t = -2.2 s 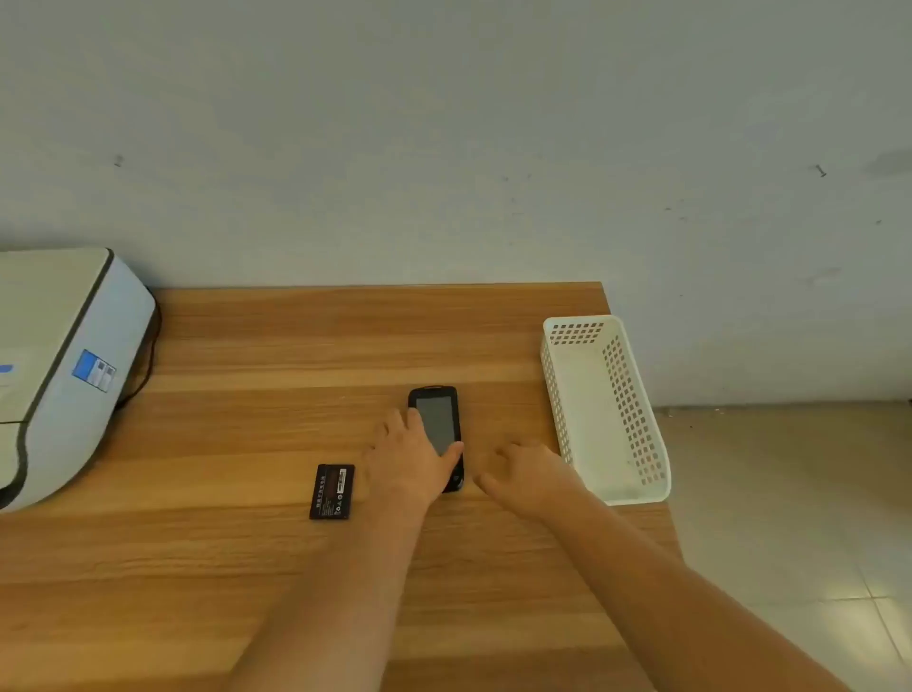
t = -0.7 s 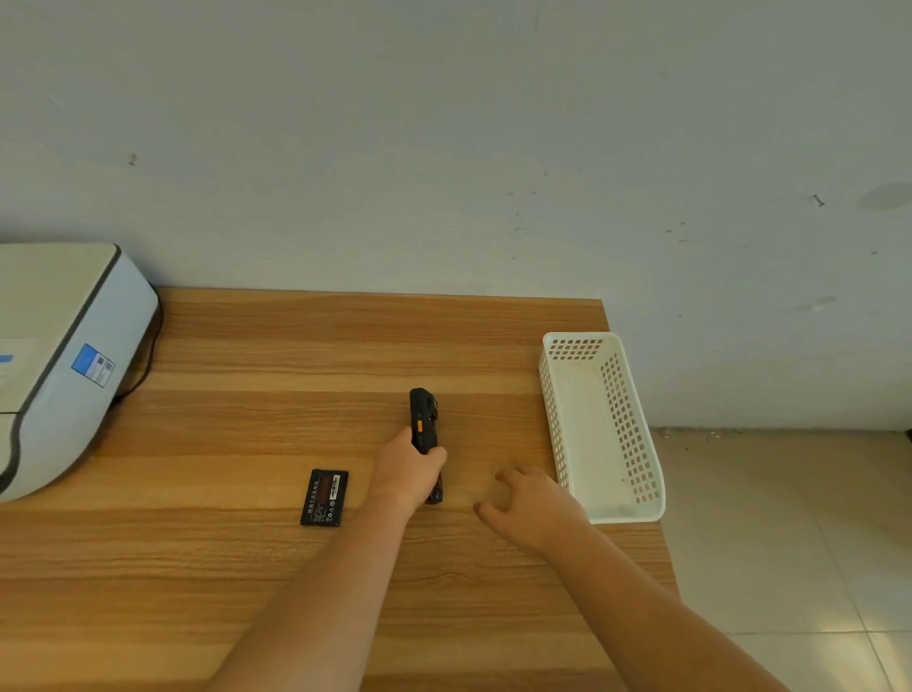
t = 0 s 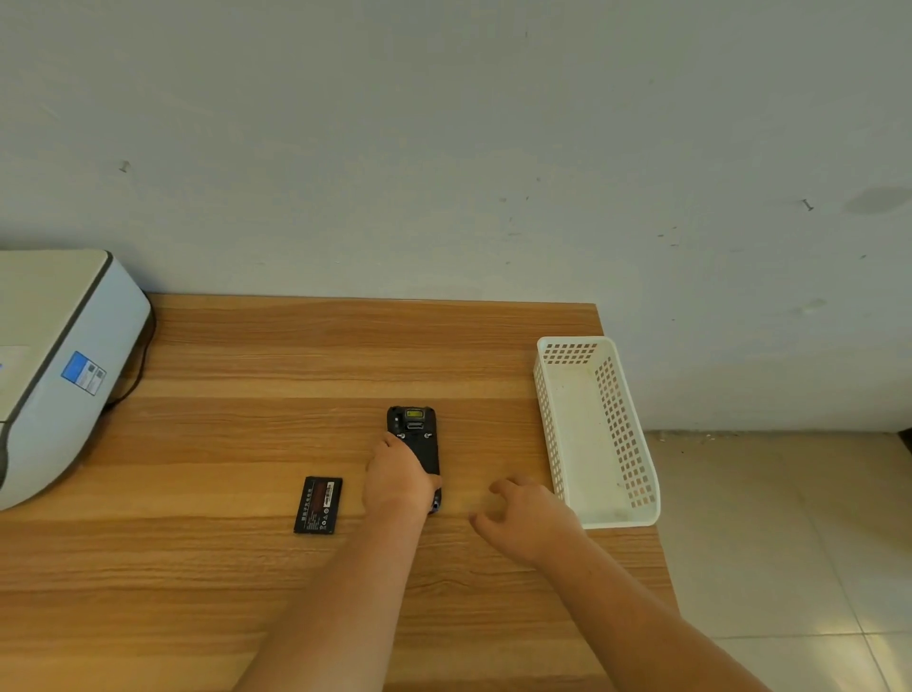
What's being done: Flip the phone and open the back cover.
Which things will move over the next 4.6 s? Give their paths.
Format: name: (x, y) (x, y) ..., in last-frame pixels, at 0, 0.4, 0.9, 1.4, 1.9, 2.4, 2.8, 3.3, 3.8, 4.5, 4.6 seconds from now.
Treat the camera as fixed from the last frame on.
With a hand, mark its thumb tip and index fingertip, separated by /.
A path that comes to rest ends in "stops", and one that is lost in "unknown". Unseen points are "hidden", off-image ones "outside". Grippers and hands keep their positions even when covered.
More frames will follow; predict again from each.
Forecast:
left hand: (441, 482)/(386, 440) (436, 478)/(396, 454) (384, 454)/(370, 443) (387, 444)/(382, 433) (394, 431)/(396, 428) (396, 431)/(395, 429) (392, 429)/(391, 425) (387, 432)/(392, 431) (395, 430)/(396, 431) stops
right hand: (470, 510)/(492, 479) (462, 511)/(481, 478) (429, 468)/(452, 442) (430, 439)/(442, 420) (430, 430)/(428, 425) stops

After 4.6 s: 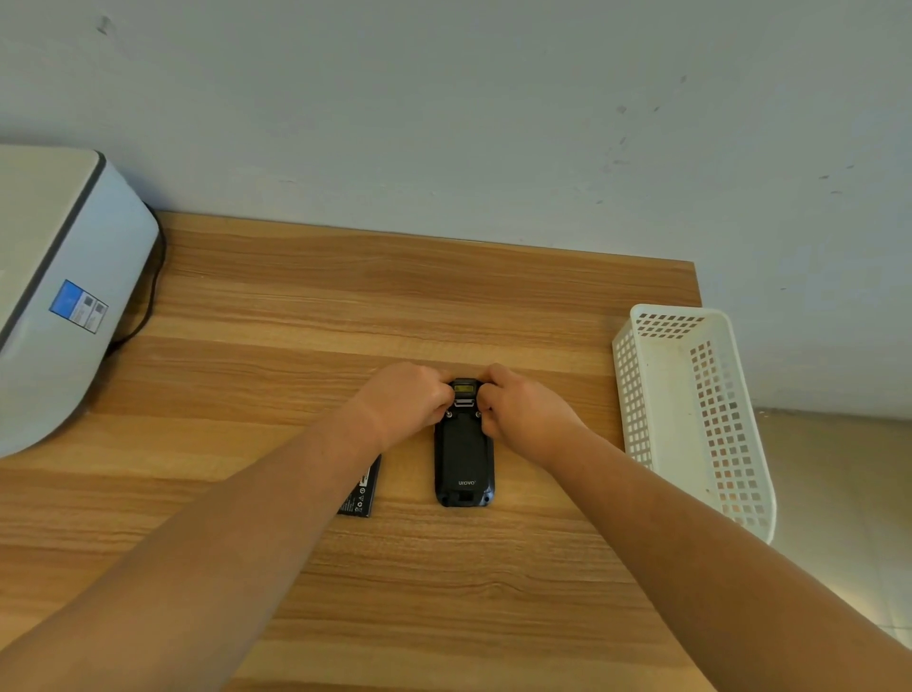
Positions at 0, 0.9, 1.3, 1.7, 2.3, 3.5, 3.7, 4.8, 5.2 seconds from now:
black phone back cover: (465, 454) (465, 454) (465, 454) (465, 454) (465, 454) (459, 458) (459, 459) (445, 443) (454, 448)
left hand: (448, 398)/(443, 398) (449, 396)/(446, 398) (445, 396)/(442, 404) (443, 396)/(443, 406) (439, 397)/(440, 409) (468, 494)/(431, 452) (468, 495)/(434, 454) (394, 480)/(392, 468) (403, 478)/(393, 471)
right hand: (481, 409)/(483, 403) (481, 402)/(483, 398) (484, 408)/(486, 403) (485, 402)/(480, 397) (483, 402)/(481, 394) (455, 424)/(467, 401) (458, 417)/(469, 400) (435, 458)/(469, 406) (441, 450)/(477, 397)

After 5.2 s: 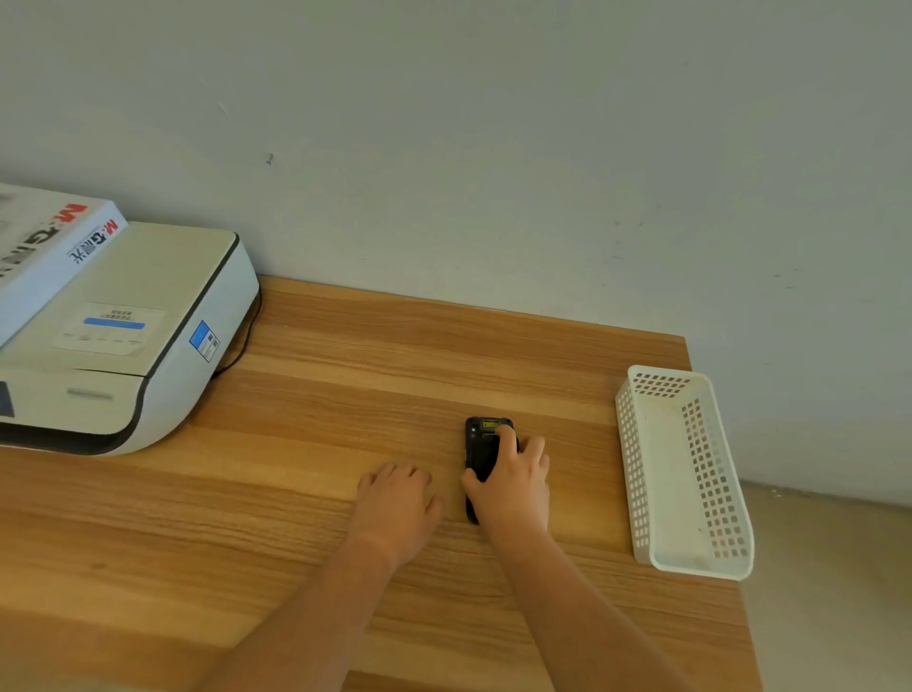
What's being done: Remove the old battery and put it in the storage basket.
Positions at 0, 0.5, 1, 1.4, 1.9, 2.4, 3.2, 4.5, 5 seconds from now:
black phone back cover: (486, 459) (553, 471) (560, 495) (567, 503) stops
black labeled battery: hidden (492, 478) (492, 478) (492, 478) (490, 480) (492, 481) (492, 475) (581, 441) (684, 448)
left hand: (441, 488)/(431, 486) (466, 483)/(455, 480) (456, 491)/(452, 482) (458, 483)/(452, 475) (451, 483)/(447, 472) (450, 483)/(446, 472) (455, 486)/(448, 471) (470, 477)/(464, 475) (492, 484)/(487, 475)
right hand: (472, 469)/(502, 429) (540, 476)/(565, 448) (543, 497)/(571, 470) (498, 478)/(502, 439) (489, 497)/(487, 451) (494, 500)/(494, 461) (473, 482)/(499, 459) (556, 448)/(587, 417) (652, 453)/(685, 421)

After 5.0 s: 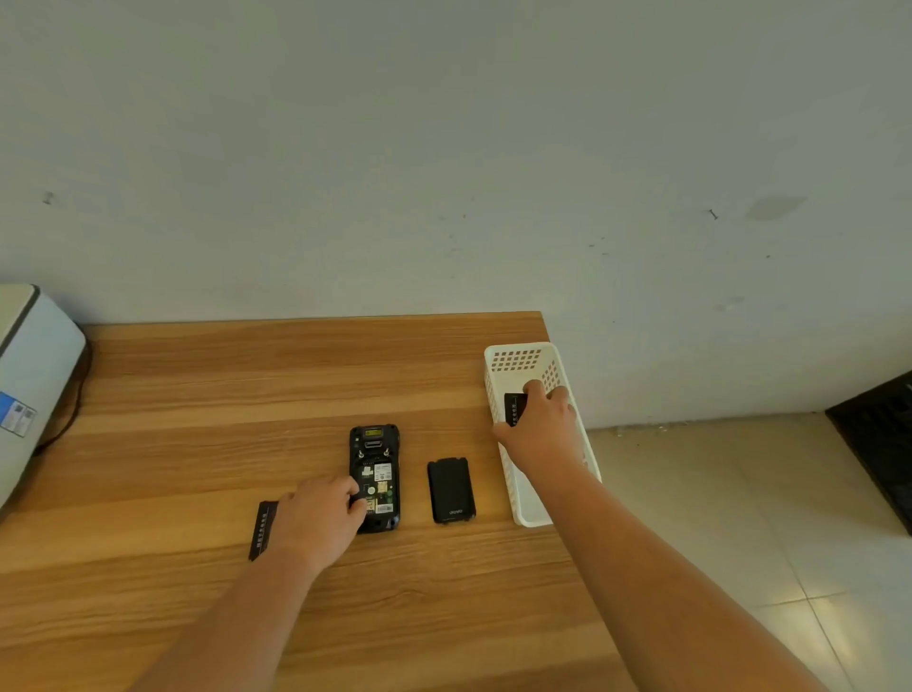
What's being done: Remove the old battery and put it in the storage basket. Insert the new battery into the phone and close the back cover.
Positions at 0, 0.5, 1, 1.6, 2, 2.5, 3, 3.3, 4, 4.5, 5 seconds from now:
black labeled battery: (519, 414) (531, 441) (524, 456) stops
black labeled battery: hidden hidden hidden hidden hidden (276, 534) (275, 526) (276, 528) (331, 473) (370, 489) (372, 489)
left hand: (363, 490)/(362, 482) (361, 497)/(357, 491) (365, 500)/(359, 496) (347, 478)/(344, 483) (304, 485)/(301, 493) (286, 495)/(279, 494) (284, 543)/(284, 486) (264, 557)/(283, 492) (327, 496)/(335, 443) (370, 514)/(375, 468) (371, 510)/(378, 463)
right hand: (502, 424)/(527, 389) (518, 456)/(534, 422) (518, 465)/(529, 440) (478, 398)/(486, 389) (411, 448)/(423, 443) (384, 478)/(407, 471) (401, 483)/(421, 473) (403, 484)/(422, 473) (410, 481)/(427, 464) (425, 490)/(445, 476) (428, 490)/(449, 477)

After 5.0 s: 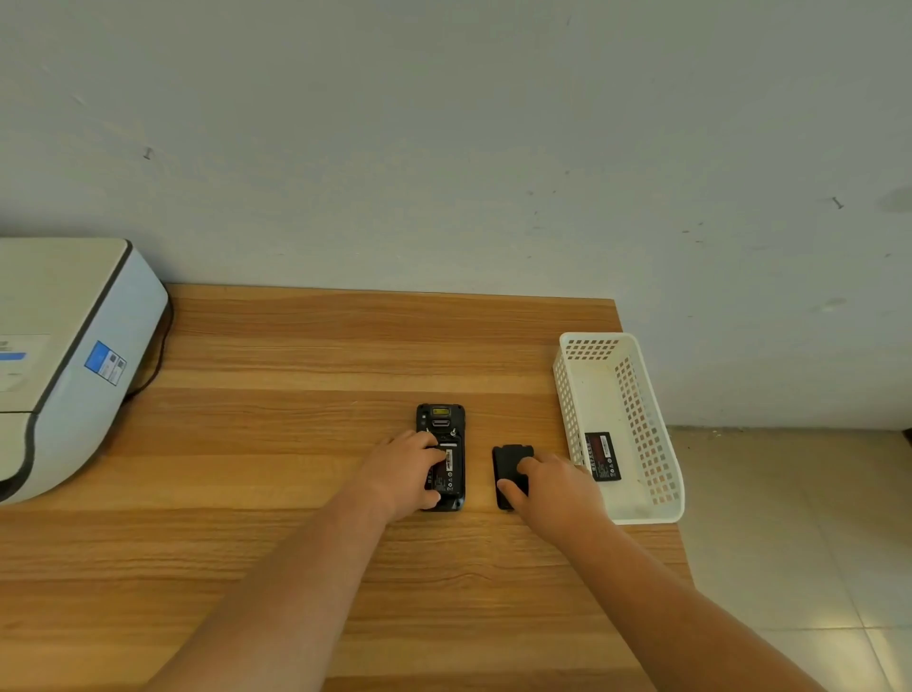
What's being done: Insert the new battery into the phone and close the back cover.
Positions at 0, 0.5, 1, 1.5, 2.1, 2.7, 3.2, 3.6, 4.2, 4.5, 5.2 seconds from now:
black phone back cover: (513, 474) (513, 474) (513, 474) (513, 474) (507, 480) (511, 482) (515, 488) (488, 442) (452, 445) (443, 456) (442, 463)
left hand: (440, 490)/(446, 443) (444, 480)/(448, 436) (432, 479)/(414, 444) (431, 478)/(415, 449) (429, 469)/(407, 457) (413, 472)/(398, 484) (416, 466)/(405, 477) (406, 460)/(394, 475) (390, 467)/(377, 480) (388, 470)/(376, 484) (394, 465)/(382, 475)
right hand: (500, 476)/(519, 465) (495, 476)/(511, 466) (451, 476)/(458, 445) (452, 475)/(455, 448) (488, 452)/(488, 425) (506, 509)/(508, 442) (514, 472)/(504, 453) (491, 421)/(477, 409) (451, 422)/(437, 409) (443, 430)/(430, 417) (440, 438)/(427, 423)

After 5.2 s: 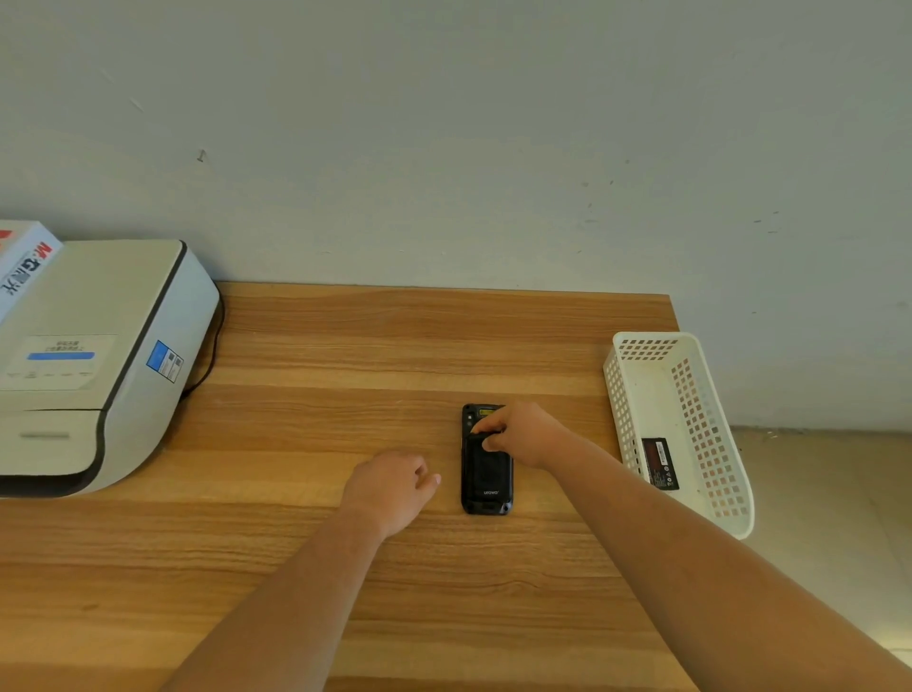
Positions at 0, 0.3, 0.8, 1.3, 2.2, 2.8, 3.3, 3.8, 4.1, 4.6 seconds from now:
left hand: (441, 469)/(429, 477) (445, 469)/(434, 480) (460, 465)/(448, 472) (470, 451)/(458, 443) (473, 436)/(464, 430) (475, 447)/(465, 431) (475, 448)/(462, 433) (480, 449)/(479, 428) stops
right hand: (487, 441)/(474, 426) (484, 439)/(471, 424) (484, 451)/(478, 419) (504, 435)/(515, 413) (496, 437)/(511, 435) (495, 446)/(505, 435) (499, 450)/(515, 434) (504, 458)/(502, 433) stops

